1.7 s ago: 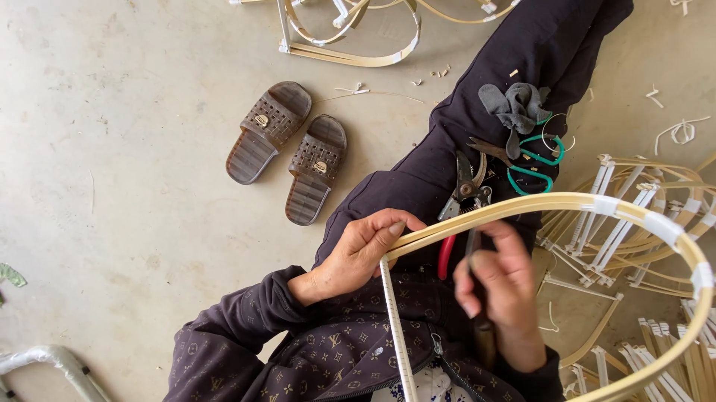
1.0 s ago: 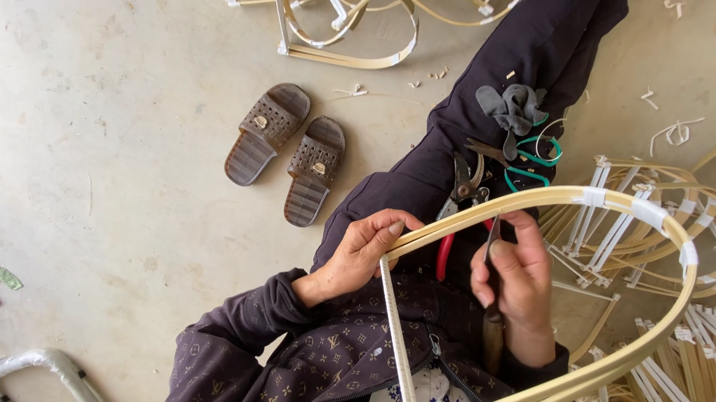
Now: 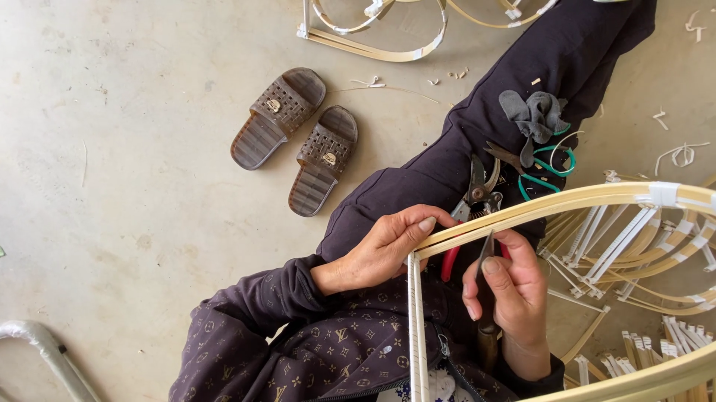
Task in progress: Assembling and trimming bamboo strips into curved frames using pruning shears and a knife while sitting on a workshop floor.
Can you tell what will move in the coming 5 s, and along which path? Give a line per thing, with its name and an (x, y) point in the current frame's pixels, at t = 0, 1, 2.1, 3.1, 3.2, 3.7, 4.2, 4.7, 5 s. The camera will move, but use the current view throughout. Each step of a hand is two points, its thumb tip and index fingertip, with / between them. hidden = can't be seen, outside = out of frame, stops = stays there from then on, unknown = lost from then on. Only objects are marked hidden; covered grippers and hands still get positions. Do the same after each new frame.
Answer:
curved bamboo frame with white crossbar: (565, 290) (569, 306) (574, 319) (581, 298) (569, 298) (530, 286) (610, 253) (597, 246) (545, 224)
knife with wooden handle: (487, 307) (488, 326) (482, 322) (477, 316) (502, 310) (524, 299) (540, 292) (502, 302) (501, 311)
left hand: (430, 221)/(455, 227) (439, 217)/(461, 223) (434, 220)/(452, 228) (435, 242)/(457, 238) (426, 242)/(448, 235) (411, 241)/(430, 233) (478, 296)/(536, 219) (526, 355)/(608, 255) (504, 353)/(579, 244)
right hand: (493, 264)/(487, 229) (497, 272)/(501, 233) (498, 268)/(506, 231) (465, 264)/(459, 228) (502, 247)/(496, 214) (551, 235)/(569, 189) (546, 203)/(532, 184) (485, 224)/(467, 210) (478, 223)/(455, 224)

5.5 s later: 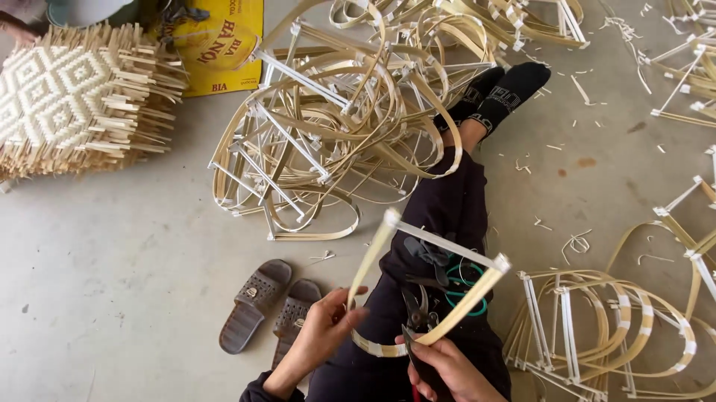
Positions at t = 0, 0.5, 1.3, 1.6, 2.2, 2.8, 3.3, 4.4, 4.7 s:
curved bamboo frame with white crossbar: (420, 288) (342, 57) hidden hidden hidden hidden hidden hidden hidden
curved bamboo frame with white crossbar: hidden hidden hidden hidden (580, 327) (580, 327) (574, 304) (346, 307) (282, 327)
knife with wooden handle: (412, 352) (383, 382) (366, 375) (367, 365) (393, 369) stops
tangled bunch of bamboo frames: (341, 100) (341, 100) (349, 77) (316, 58) (315, 81) stops
left hand: (363, 310)/(360, 284) (329, 170)/(289, 131) (386, 158)/(411, 141) (363, 114)/(363, 92) (374, 193)/(385, 149) (346, 329)/(338, 283) (358, 326)/(345, 280) (313, 257)/(322, 244) (333, 282)/(349, 273)
right hand: (414, 344)/(398, 340) (387, 388)/(378, 384) (373, 383)/(369, 350) (377, 374)/(374, 342) (396, 349)/(394, 319) (597, 343)/(634, 353) (628, 339)/(634, 336) (382, 378)/(372, 371) (419, 350)/(416, 323)

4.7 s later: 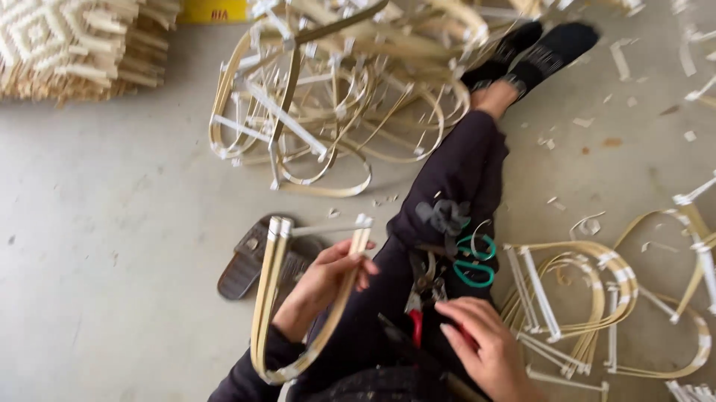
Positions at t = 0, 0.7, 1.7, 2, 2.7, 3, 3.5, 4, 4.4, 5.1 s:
curved bamboo frame with white crossbar: (308, 296) (344, 313) (392, 334) (362, 342) (373, 354) (376, 354) (380, 356) (381, 366) (379, 365) (459, 245)
red-handled pruning shears: (427, 296) (427, 296) (427, 296) (427, 296) (457, 300) (507, 312) (482, 300) (449, 323) (442, 318) (426, 280)
left hand: (358, 252)/(374, 243) (377, 254)/(395, 245) (434, 280)/(451, 257) (400, 270)/(416, 256) (400, 291)/(415, 284) (402, 293)/(418, 284) (413, 293)/(427, 287) (420, 312)/(438, 300) (412, 311)/(429, 308) (397, 290)/(416, 234)
right hand: (443, 329)/(443, 303) (422, 334)/(437, 287) (412, 323)/(414, 315) (418, 342)/(452, 294) (431, 325)/(471, 265) (499, 299)/(528, 266) (472, 314)/(483, 273) (441, 330)/(448, 285) (434, 313)/(441, 300) (456, 282)/(447, 256)

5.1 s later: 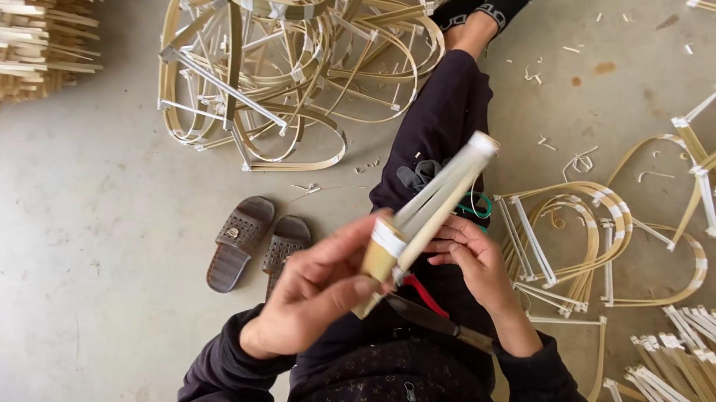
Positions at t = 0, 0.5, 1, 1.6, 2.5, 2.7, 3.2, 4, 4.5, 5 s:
curved bamboo frame with white crossbar: (420, 223) (441, 248) (466, 243) (468, 229) outside (363, 93) stops
curved bamboo frame with white crossbar: (567, 231) (567, 231) (567, 231) (567, 231) (568, 223) (609, 221) (558, 209) (433, 189) (442, 204) (400, 172)
grey cloth glove: (418, 176) (418, 176) (418, 176) (418, 176) (418, 176) (418, 176) (418, 176) (418, 176) (418, 176) (442, 165)
left hand: (366, 277)/(381, 211) (405, 300)/(434, 247) (421, 316)/(442, 244) (407, 301)/(425, 288) (340, 141)/(339, 106) (341, 159)/(347, 127) (396, 195)/(415, 187) (402, 247)/(414, 225) (399, 250)/(411, 223) (374, 233)/(385, 216)
right hand: (448, 243)/(437, 218) (440, 239)/(437, 220) (463, 228)/(463, 210) (449, 234)/(436, 236) (577, 259)/(578, 259) (609, 264)/(629, 257) (593, 263)/(574, 255) (545, 252)/(541, 246) (503, 219)/(498, 205) (436, 176)/(448, 154)

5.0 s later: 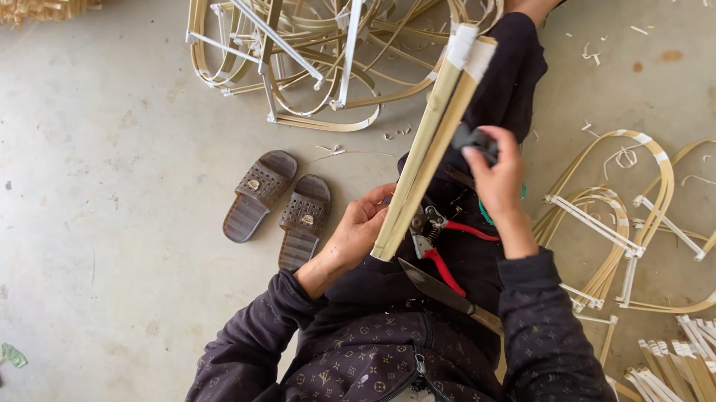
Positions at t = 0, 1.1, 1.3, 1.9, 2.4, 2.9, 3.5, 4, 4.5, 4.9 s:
curved bamboo frame with white crossbar: (434, 145) (485, 205) (483, 212) (470, 209) (508, 119) (540, 169) (574, 214) (520, 214) (483, 193) (475, 225)
grey cloth glove: (475, 142) (472, 180) (494, 160) (493, 160) (498, 227) (485, 235) (450, 204) (553, 165) (493, 175) (509, 163)
left hand: (394, 207)/(406, 189) (413, 241)/(427, 223) (414, 243)/(429, 221) (406, 249)/(424, 229) (364, 182)/(358, 154) (399, 210)/(390, 197) (425, 239)/(424, 227) (404, 250)/(405, 234) (394, 252)/(389, 234) (410, 239)/(422, 203)
right hand: (466, 153)/(482, 131) (473, 172)/(470, 168) (496, 150)/(485, 151) (517, 144)/(517, 136) (501, 211)/(492, 193) (488, 226)/(486, 206) (445, 197)/(444, 188) (552, 160)/(557, 160) (480, 172)/(475, 168) (502, 165)/(505, 158)

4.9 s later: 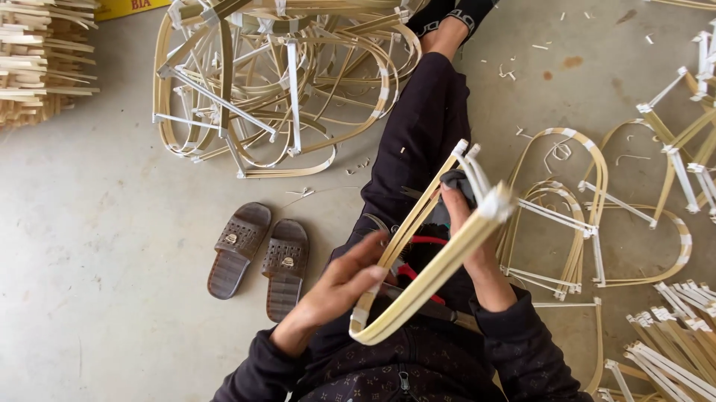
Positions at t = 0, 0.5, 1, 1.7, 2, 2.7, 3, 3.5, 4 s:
curved bamboo frame with white crossbar: (431, 246) (424, 248) (413, 241) (415, 230) (417, 223) (450, 235) (437, 241) (401, 117) (513, 240)
grey cloth glove: (455, 185) (427, 207) (434, 172) (410, 221) (500, 160) (413, 234) (484, 175) (439, 243) (403, 236)
left hand: (374, 270)/(382, 236) (382, 265)/(397, 250) (371, 244)/(392, 235) (381, 244)/(397, 233) (384, 249)/(402, 243) (385, 265)/(401, 248) (385, 282)/(403, 271) (300, 206)/(336, 210) (383, 277)/(393, 273)
right hand: (446, 189)/(449, 183) (419, 214)/(419, 213) (419, 197)/(418, 192) (414, 210)/(413, 208) (481, 151)/(475, 157) (412, 224)/(410, 226) (485, 170)/(481, 172) (438, 223)/(425, 211) (391, 237)/(389, 229)

